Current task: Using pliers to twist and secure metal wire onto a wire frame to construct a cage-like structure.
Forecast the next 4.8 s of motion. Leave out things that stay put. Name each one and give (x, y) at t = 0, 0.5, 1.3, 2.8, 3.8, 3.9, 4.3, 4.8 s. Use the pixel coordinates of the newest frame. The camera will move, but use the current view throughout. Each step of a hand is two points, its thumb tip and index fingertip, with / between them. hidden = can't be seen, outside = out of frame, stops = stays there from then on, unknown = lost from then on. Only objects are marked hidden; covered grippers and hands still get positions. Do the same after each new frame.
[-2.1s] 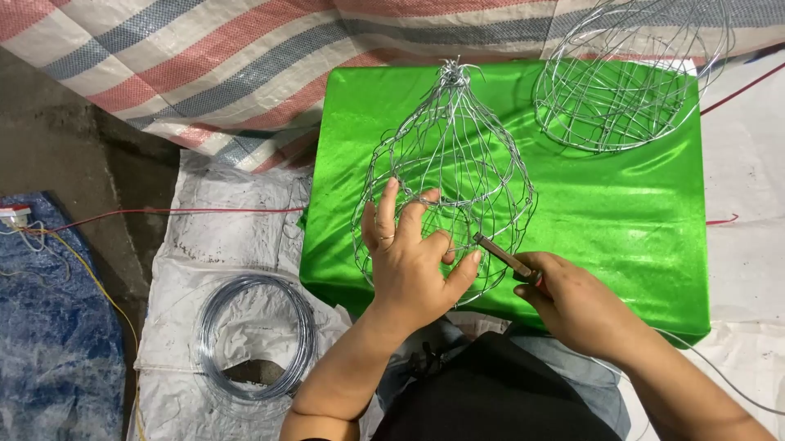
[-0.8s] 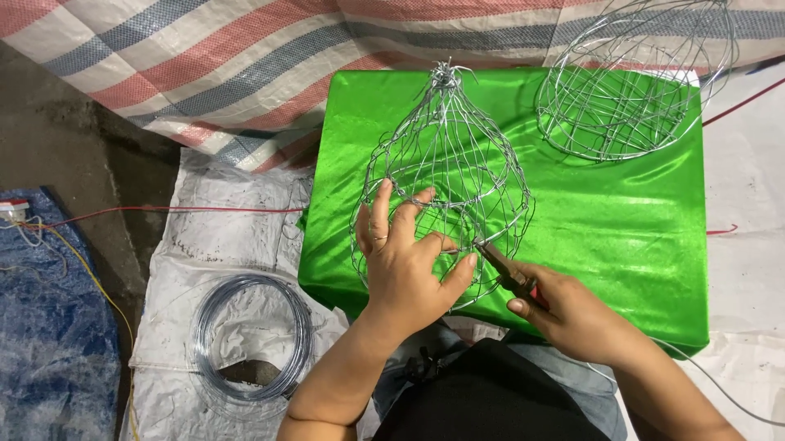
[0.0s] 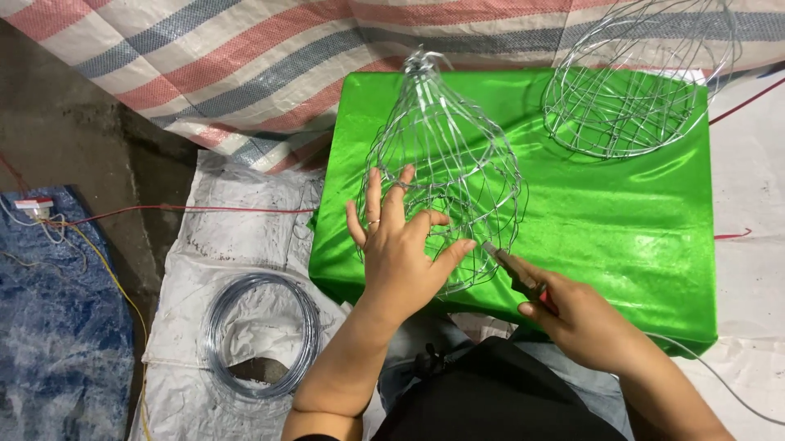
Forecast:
teardrop-shaped wire cage: (442, 180) (419, 191) (421, 187) (442, 188) (445, 192) (445, 194) (453, 197) (446, 206)
red-and-black-handled pliers: (529, 282) (534, 269) (526, 290) (480, 309) (477, 306) stops
left hand: (472, 242)/(445, 232) (429, 245)/(425, 222) (460, 245)/(443, 231) (457, 241)/(464, 238) (464, 244)/(483, 226) (468, 246)/(484, 224) (477, 226)/(489, 232) (468, 226)/(473, 235)
right hand: (522, 309)/(504, 255) (526, 302)/(504, 263) (519, 312)/(496, 270) (477, 332)/(447, 319) (457, 312)/(441, 323) (457, 314)/(442, 318) (454, 308)/(448, 320) (463, 320)/(445, 304)

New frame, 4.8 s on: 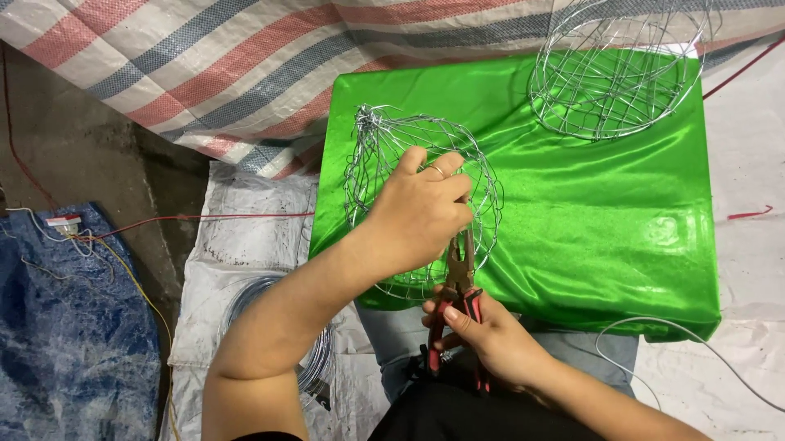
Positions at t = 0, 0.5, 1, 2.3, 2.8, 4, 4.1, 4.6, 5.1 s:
teardrop-shaped wire cage: (422, 198) (422, 203) (410, 198) (398, 201) (398, 200) stops
red-and-black-handled pliers: (459, 292) (465, 290) (506, 282) (488, 266) (486, 268) (492, 272) (492, 272) (497, 273) (521, 285)
left hand: (445, 216)/(451, 225) (459, 213)/(456, 227) (434, 212)/(435, 218) (442, 216)/(427, 226) (441, 227)/(429, 227) (430, 218)/(429, 227) (429, 217)/(429, 229) (442, 215)/(436, 226) (430, 199)/(436, 210)
right hand: (446, 309)/(431, 295) (452, 305)/(440, 293) (498, 311)/(491, 277) (487, 285)/(485, 260) (481, 291)/(484, 263) (475, 296)/(487, 268) (475, 300)/(486, 271) (486, 290)/(489, 272) (512, 311)/(499, 303)

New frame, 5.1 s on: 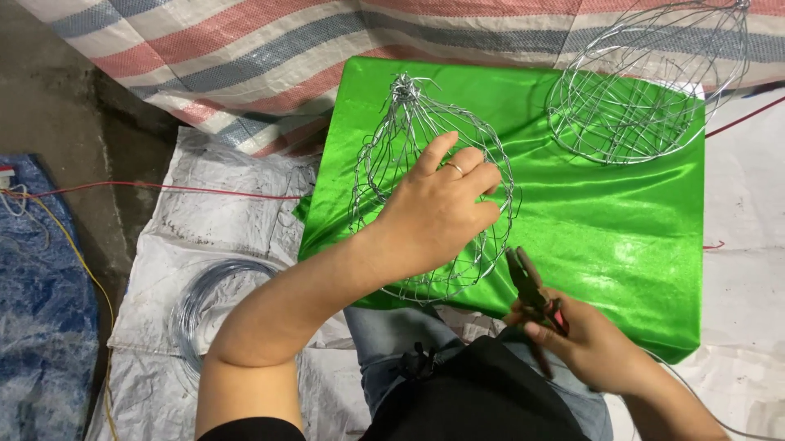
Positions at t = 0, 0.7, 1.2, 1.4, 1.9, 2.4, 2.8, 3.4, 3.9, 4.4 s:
teardrop-shaped wire cage: (433, 196) (437, 198) (435, 199) (435, 199) (439, 204) (440, 209) (448, 205) (444, 208) (441, 211) (450, 204)
red-and-black-handled pliers: (537, 301) (476, 296) (478, 294) (472, 300) (481, 302) (488, 299) (497, 299) (501, 303) (503, 289) (501, 273)
left hand: (466, 205)/(471, 217) (476, 205)/(480, 220) (478, 201)/(480, 218) (478, 202)/(480, 217) (478, 210)/(484, 225) (484, 220)/(485, 230) (492, 209)/(491, 220) (472, 209)/(473, 227) (484, 210)/(488, 228) (490, 206)/(492, 210)
right hand: (527, 326)/(511, 316) (457, 315)/(448, 295) (463, 313)/(456, 297) (459, 322)/(446, 297) (469, 323)/(452, 295) (473, 313)/(459, 306) (489, 319)/(465, 306) (503, 326)/(467, 303) (485, 296)/(479, 323) (483, 288)/(488, 286)

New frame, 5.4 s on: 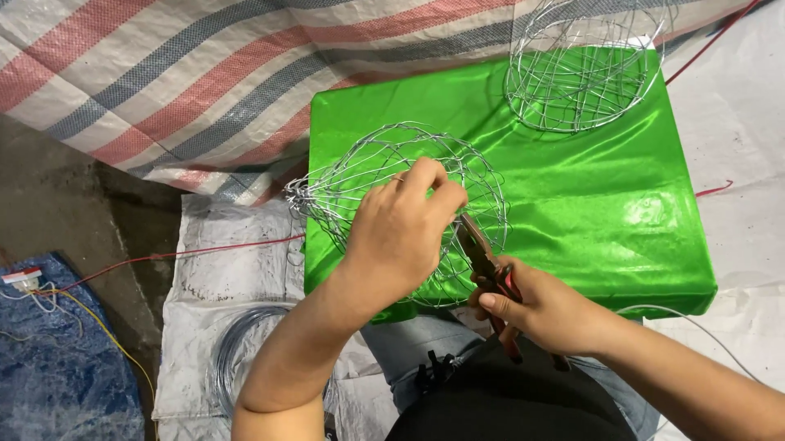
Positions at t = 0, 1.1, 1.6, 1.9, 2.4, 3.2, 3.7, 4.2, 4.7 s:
teardrop-shaped wire cage: (405, 211) (405, 207) (420, 209) (419, 210) (420, 205) (471, 226) (467, 223) (449, 200) (450, 194)
red-and-black-handled pliers: (491, 274) (535, 286) (520, 254) (512, 257) (568, 257) (613, 252) (599, 238) (617, 251) (639, 260)
left hand: (444, 206)/(454, 204) (422, 208)/(434, 212) (468, 219)/(445, 222) (467, 222)/(443, 227) (463, 195)/(451, 218) (436, 286)/(390, 229) (427, 282)/(386, 234) (371, 234)/(376, 206) (378, 211)/(407, 179)
right hand: (478, 299)/(474, 285) (539, 319)/(520, 303) (532, 276)/(526, 255) (524, 276)/(519, 258) (565, 283)/(560, 253) (605, 256)/(583, 246) (590, 244)/(570, 224) (606, 256)/(591, 241) (639, 265)/(625, 243)

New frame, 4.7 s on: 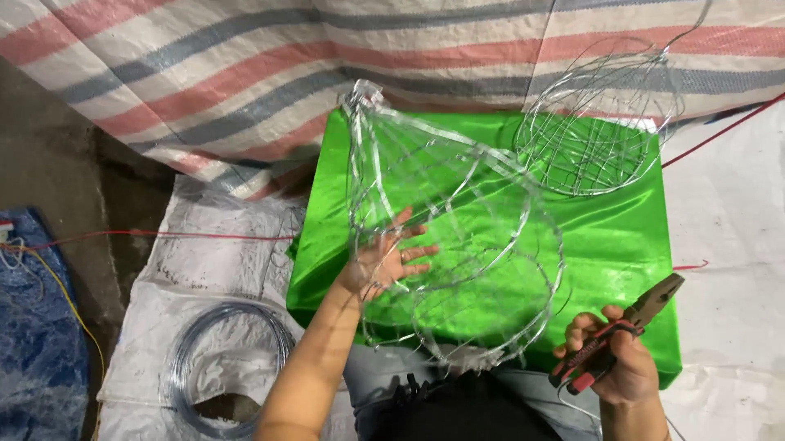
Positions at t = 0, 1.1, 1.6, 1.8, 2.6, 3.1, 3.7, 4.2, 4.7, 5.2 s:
teardrop-shaped wire cage: (451, 233) (399, 179) (418, 181) (421, 182) (428, 175) (430, 169) (442, 167) (438, 164) (438, 164) (444, 166)
red-and-black-handled pliers: (619, 331) (532, 306) (527, 261) (526, 262) (536, 250) (543, 272) (496, 277) (494, 275) (499, 278) (509, 282)
left hand: (380, 238)/(412, 209) (423, 271)/(435, 252) (440, 275)/(443, 269) (434, 274)/(430, 264) (446, 262)/(445, 245) (451, 238)/(464, 232) (445, 232)/(482, 230) (436, 225)/(478, 219) (444, 229)/(484, 220) (453, 235)/(491, 226)
right hand: (618, 336)/(609, 312) (505, 315)/(498, 288) (499, 266)/(502, 243) (498, 266)/(501, 242) (512, 250)/(514, 231) (516, 280)/(517, 258) (485, 299)/(490, 273) (481, 292)/(488, 272) (487, 295)/(494, 281) (495, 302)/(505, 291)

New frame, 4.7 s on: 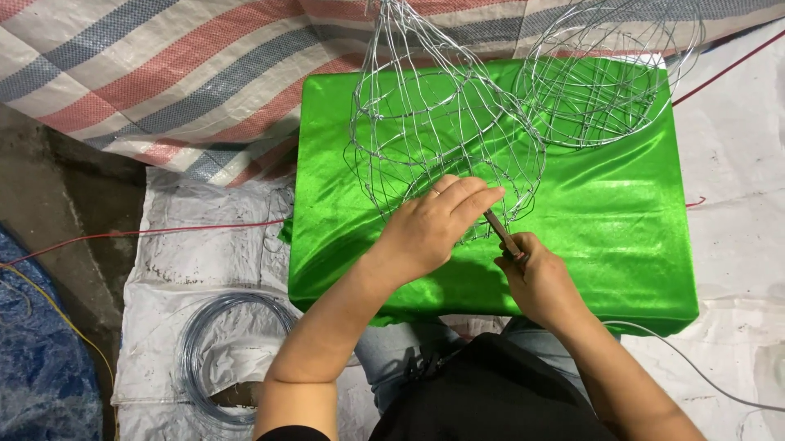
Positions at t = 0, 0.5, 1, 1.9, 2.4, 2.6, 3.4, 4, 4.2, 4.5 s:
teardrop-shaped wire cage: (442, 132) (448, 133) (451, 131) (450, 133) (445, 135) (449, 131) (457, 136) (460, 134) (459, 135) (457, 140)
red-and-black-handled pliers: (510, 245) (522, 249) (508, 279) (506, 252) (504, 260) (504, 256) (500, 250) stops
left hand: (455, 205)/(499, 191) (463, 210)/(506, 196) (479, 211)/(503, 200) (466, 234)/(464, 221) (461, 224)/(461, 227) (457, 223)/(455, 226) (476, 231)/(474, 236) (474, 230)/(469, 233) stops
right hand: (499, 264)/(505, 249) (509, 272)/(517, 258) (487, 294)/(492, 275) (488, 273)/(499, 256) (490, 279)/(495, 257) (490, 273)/(496, 244) (484, 265)/(498, 245) (480, 264)/(493, 252) (478, 268)/(491, 257) (479, 266)/(490, 259)

